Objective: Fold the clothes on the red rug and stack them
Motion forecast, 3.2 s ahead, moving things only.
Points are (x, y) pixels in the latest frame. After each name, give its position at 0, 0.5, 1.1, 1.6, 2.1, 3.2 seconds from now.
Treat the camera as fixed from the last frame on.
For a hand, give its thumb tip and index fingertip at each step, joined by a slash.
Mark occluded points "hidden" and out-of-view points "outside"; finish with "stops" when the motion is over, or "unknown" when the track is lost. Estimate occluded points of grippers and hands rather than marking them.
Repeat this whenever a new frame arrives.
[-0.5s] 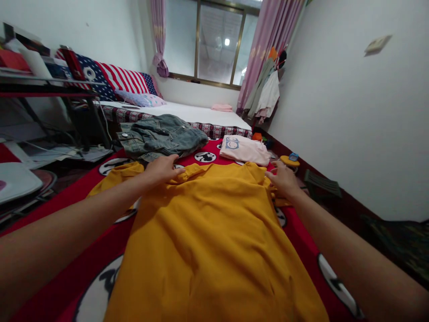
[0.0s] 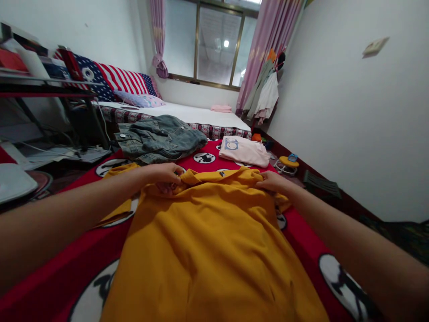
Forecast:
yellow long-sleeved top: (211, 233) (223, 198) (218, 198) (218, 210) (218, 208) (222, 202)
left hand: (182, 186)/(185, 182) (199, 165)/(200, 148) (178, 204)/(183, 192) (175, 205)/(174, 206) (209, 181)/(207, 172) (201, 162)/(200, 155)
right hand: (255, 186)/(255, 184) (259, 154)/(266, 144) (262, 217)/(259, 205) (258, 203)/(254, 198) (212, 197)/(208, 191) (261, 170)/(267, 160)

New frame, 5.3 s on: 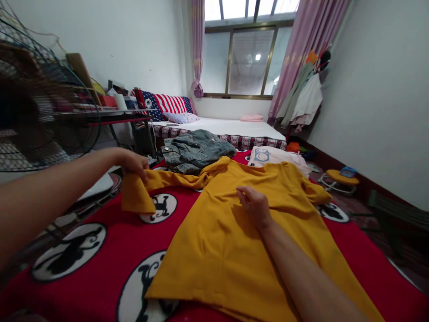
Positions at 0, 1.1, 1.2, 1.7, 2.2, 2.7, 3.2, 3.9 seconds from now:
yellow long-sleeved top: hidden (245, 230) (245, 229) (262, 230) (264, 226) (265, 216) stops
right hand: (239, 191)/(236, 190) (243, 182)/(237, 170) (242, 181)/(236, 168) (261, 165)/(255, 161) (274, 181)/(274, 174) (244, 175)/(243, 162) (259, 156)/(256, 154) (230, 158)/(228, 155)

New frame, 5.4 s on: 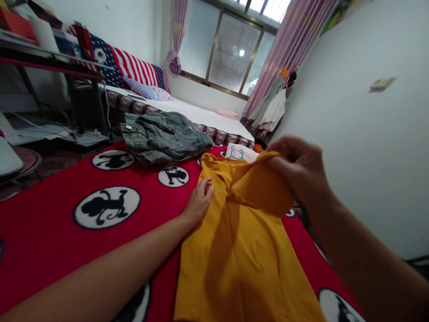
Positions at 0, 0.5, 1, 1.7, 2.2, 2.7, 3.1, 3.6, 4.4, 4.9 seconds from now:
yellow long-sleeved top: (238, 228) (238, 229) (245, 217) (244, 215) (245, 212) (241, 218) (241, 216) (229, 208) (228, 211) (234, 222)
left hand: (214, 188)/(214, 180) (213, 193)/(214, 181) (211, 183)/(212, 180) (221, 172)/(227, 167) unknown
right hand: (274, 144)/(279, 141) (287, 150)/(291, 141) (224, 262)/(207, 232) (201, 209)/(205, 191) (202, 210)/(205, 194) (204, 207)/(209, 191) (210, 203)/(209, 193) (221, 168)/(220, 167) (222, 155)/(222, 152) (223, 167)/(222, 168)

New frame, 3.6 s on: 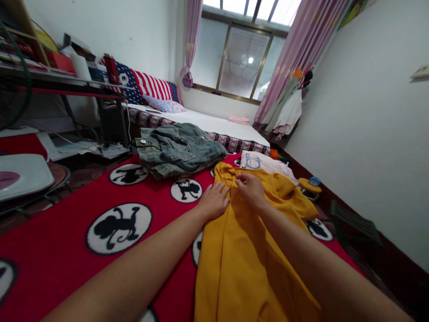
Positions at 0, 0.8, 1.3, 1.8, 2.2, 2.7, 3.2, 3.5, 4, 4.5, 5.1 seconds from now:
yellow long-sleeved top: (248, 228) (247, 229) (255, 244) (251, 245) (254, 245) (256, 250) (263, 257) (256, 258) (254, 263) (255, 254) (256, 257)
left hand: (230, 199)/(231, 189) (229, 197)/(228, 187) (231, 195)/(229, 183) (231, 191)/(229, 178) (224, 198)/(233, 186) (229, 232)/(241, 220) (258, 304)/(274, 308) (245, 211)/(238, 214) (234, 210)/(222, 187) (229, 199)/(219, 180) (248, 239)/(242, 197)
right hand: (237, 180)/(235, 179) (237, 165)/(236, 162) (239, 179)/(237, 180) unknown

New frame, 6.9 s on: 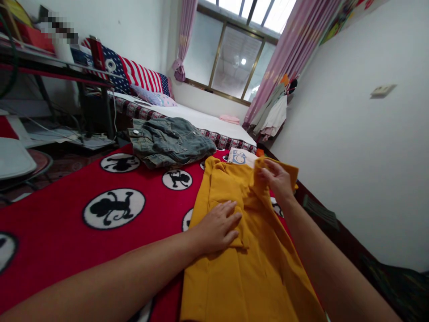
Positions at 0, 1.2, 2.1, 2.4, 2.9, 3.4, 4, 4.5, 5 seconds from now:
yellow long-sleeved top: (245, 228) (243, 234) (241, 238) (233, 235) (226, 220) (224, 220) (223, 219) (224, 221) (223, 224)
left hand: (238, 234)/(242, 217) (235, 229)/(240, 221) (235, 225)/(239, 222) (233, 226)/(247, 212) (217, 187)/(222, 176) (200, 179)/(198, 174) (188, 167)/(189, 166) (195, 176)/(201, 169) (210, 191)/(221, 184)
right hand: (267, 170)/(266, 168) (253, 160)/(249, 156) (283, 239)/(288, 249) (239, 274)/(238, 272) (263, 183)/(262, 175) (256, 183)/(251, 175) (243, 168)/(245, 162) (244, 175)/(242, 173) (246, 217)/(236, 211)

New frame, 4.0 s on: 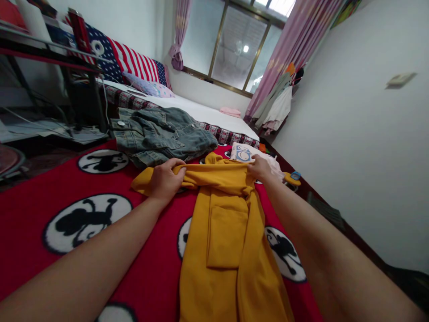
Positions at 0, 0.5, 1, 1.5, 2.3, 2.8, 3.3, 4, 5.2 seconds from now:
yellow long-sleeved top: (227, 225) (228, 229) (227, 235) (227, 237) (227, 238) (231, 241) (227, 241) (229, 243) (226, 237)
left hand: (185, 167)/(186, 165) (194, 177)/(201, 169) (211, 195)/(224, 186) (211, 196)/(222, 190) (205, 189)/(210, 180) (204, 182)/(206, 179) (198, 176)/(201, 174) (242, 199)/(254, 198) (224, 190)/(228, 186)
right hand: (249, 166)/(251, 159) (250, 175)/(248, 173) (255, 227)/(243, 220) (283, 240)/(274, 239) outside outside (281, 272)/(273, 288) (262, 235)/(264, 241) (229, 205)/(231, 191)

